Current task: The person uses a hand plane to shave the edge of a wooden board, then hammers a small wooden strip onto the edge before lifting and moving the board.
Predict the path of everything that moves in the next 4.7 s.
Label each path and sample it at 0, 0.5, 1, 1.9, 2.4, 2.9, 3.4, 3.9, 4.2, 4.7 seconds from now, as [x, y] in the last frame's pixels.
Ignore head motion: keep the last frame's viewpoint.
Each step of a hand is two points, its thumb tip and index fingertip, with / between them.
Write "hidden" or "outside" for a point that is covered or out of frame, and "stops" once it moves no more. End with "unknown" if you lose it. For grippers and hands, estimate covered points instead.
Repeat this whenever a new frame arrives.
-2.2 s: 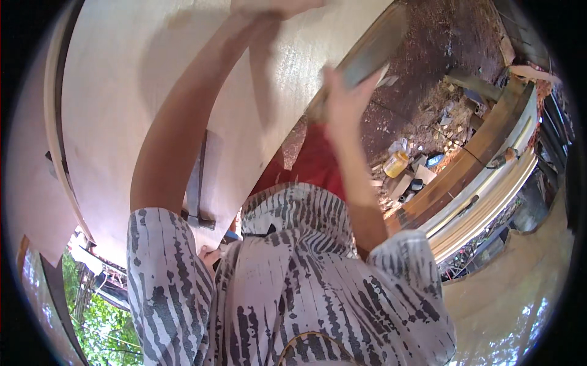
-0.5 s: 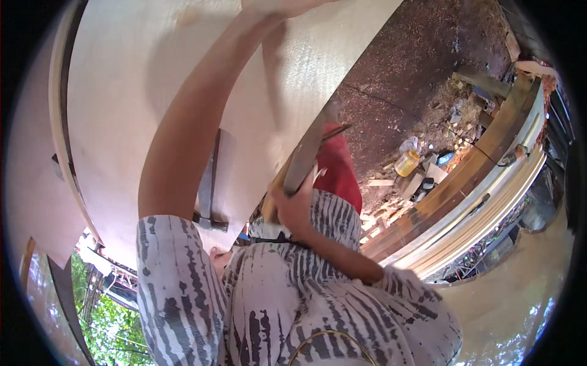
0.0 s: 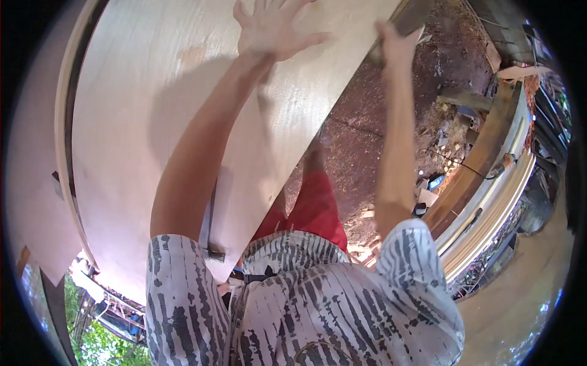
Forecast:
wooden hand plane: [404, 20] [366, 68] [301, 173] [282, 188] [283, 200] [268, 190] [267, 177] [283, 172] [270, 203] [273, 197]
left hand: [327, 40]/outside [313, 46]/[305, 8] [322, 34]/outside [248, 187]/[291, 164] [253, 203]/[251, 160] [217, 195]/[270, 158] [240, 188]/[235, 151] [264, 176]/[252, 143] [235, 203]/[268, 156] [224, 200]/[279, 163]
right hand: [374, 29]/[409, 26] [337, 75]/[373, 66] [283, 194]/[308, 166] [357, 215]/[365, 200] [296, 201]/[293, 188] [408, 175]/[412, 147] [301, 211]/[291, 194] [298, 181]/[293, 169] [357, 163]/[359, 145] [326, 232]/[297, 231]

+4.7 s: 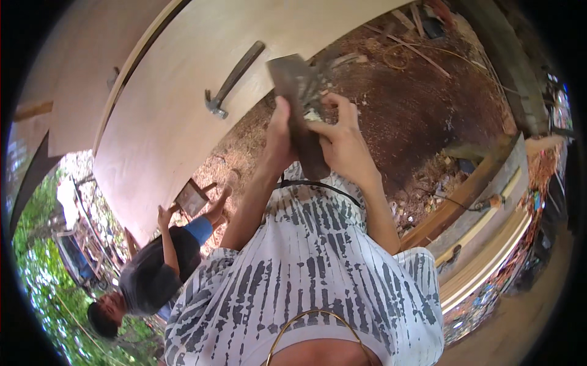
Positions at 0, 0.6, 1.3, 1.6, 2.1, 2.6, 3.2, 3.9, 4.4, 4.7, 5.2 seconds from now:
wooden hand plane: [301, 112] [332, 130] [298, 102] [369, 44] [342, 63] [272, 116] [259, 136] [300, 100] [267, 121] [220, 170] [334, 167]
left hand: [275, 96]/[311, 96] [319, 136]/[315, 120] [255, 80]/[253, 55] [252, 88]/[251, 59] [248, 88]/[246, 59] [252, 83]/[250, 54] unknown
right hand: [327, 136]/[310, 123] [325, 153]/[329, 136] [279, 109]/[304, 110] [346, 43]/[375, 54] [321, 60]/[355, 70] [253, 116]/[289, 117] [238, 137]/[272, 139] [271, 104]/[311, 111] [242, 126]/[281, 130] [204, 167]/[237, 166] [316, 171]/[338, 169]

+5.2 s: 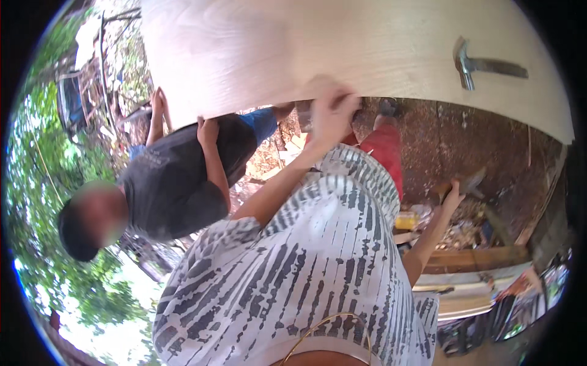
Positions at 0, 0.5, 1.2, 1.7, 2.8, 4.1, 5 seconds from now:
wooden hand plane: [461, 186] hidden hidden hidden [420, 134] [481, 145] [492, 153]
left hand: [354, 99]/[350, 92] [260, 87]/[263, 85] [314, 90]/[321, 88] [309, 107]/[317, 102] [408, 73]/[428, 58] [419, 84]/[437, 69] [420, 85]/[439, 71]
right hand: [452, 178]/[458, 186] [417, 186]/[426, 172] [423, 169]/[417, 162] [427, 166]/[421, 162] [415, 124]/[434, 141] [472, 135]/[480, 147] [485, 141]/[487, 160]

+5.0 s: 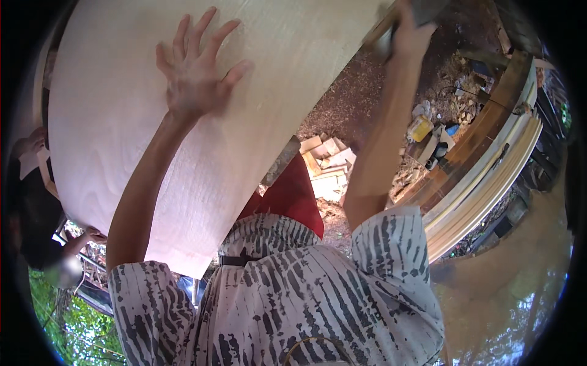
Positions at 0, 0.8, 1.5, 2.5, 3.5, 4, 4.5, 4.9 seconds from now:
wooden hand plane: [411, 14] [377, 39] [351, 65] [324, 90] [310, 113] [292, 133] [291, 139] [257, 195]
left hand: [242, 65]/[233, 25] [221, 81]/[212, 39] [212, 92]/[198, 54] [218, 81]/[208, 41] [219, 72]/[203, 32] [219, 70]/[205, 31] [224, 65]/[208, 28] [223, 60]/[207, 24]
right hand: [387, 12]/[416, 26] [352, 38]/[376, 32] [340, 49]/[364, 37] [301, 98]/[322, 83] [291, 119]/[318, 98] [276, 142]/[294, 126] [271, 145]/[295, 127] [235, 201]/[267, 177]

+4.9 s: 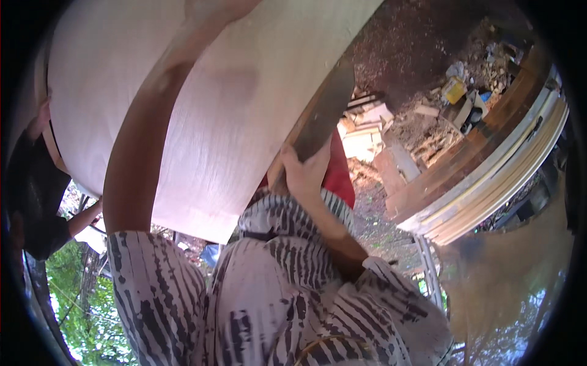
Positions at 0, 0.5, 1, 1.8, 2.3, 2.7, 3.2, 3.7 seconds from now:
wooden hand plane: [316, 124] [318, 121] [321, 116] [346, 186] [333, 181] [300, 202] [328, 185] [325, 78]
right hand: [289, 131]/[327, 103] [290, 138]/[329, 105] [294, 126]/[332, 99] [331, 204]/[354, 178] [366, 210]/[368, 205] [321, 232]/[314, 225] [315, 212]/[329, 181] [293, 101]/[340, 79]

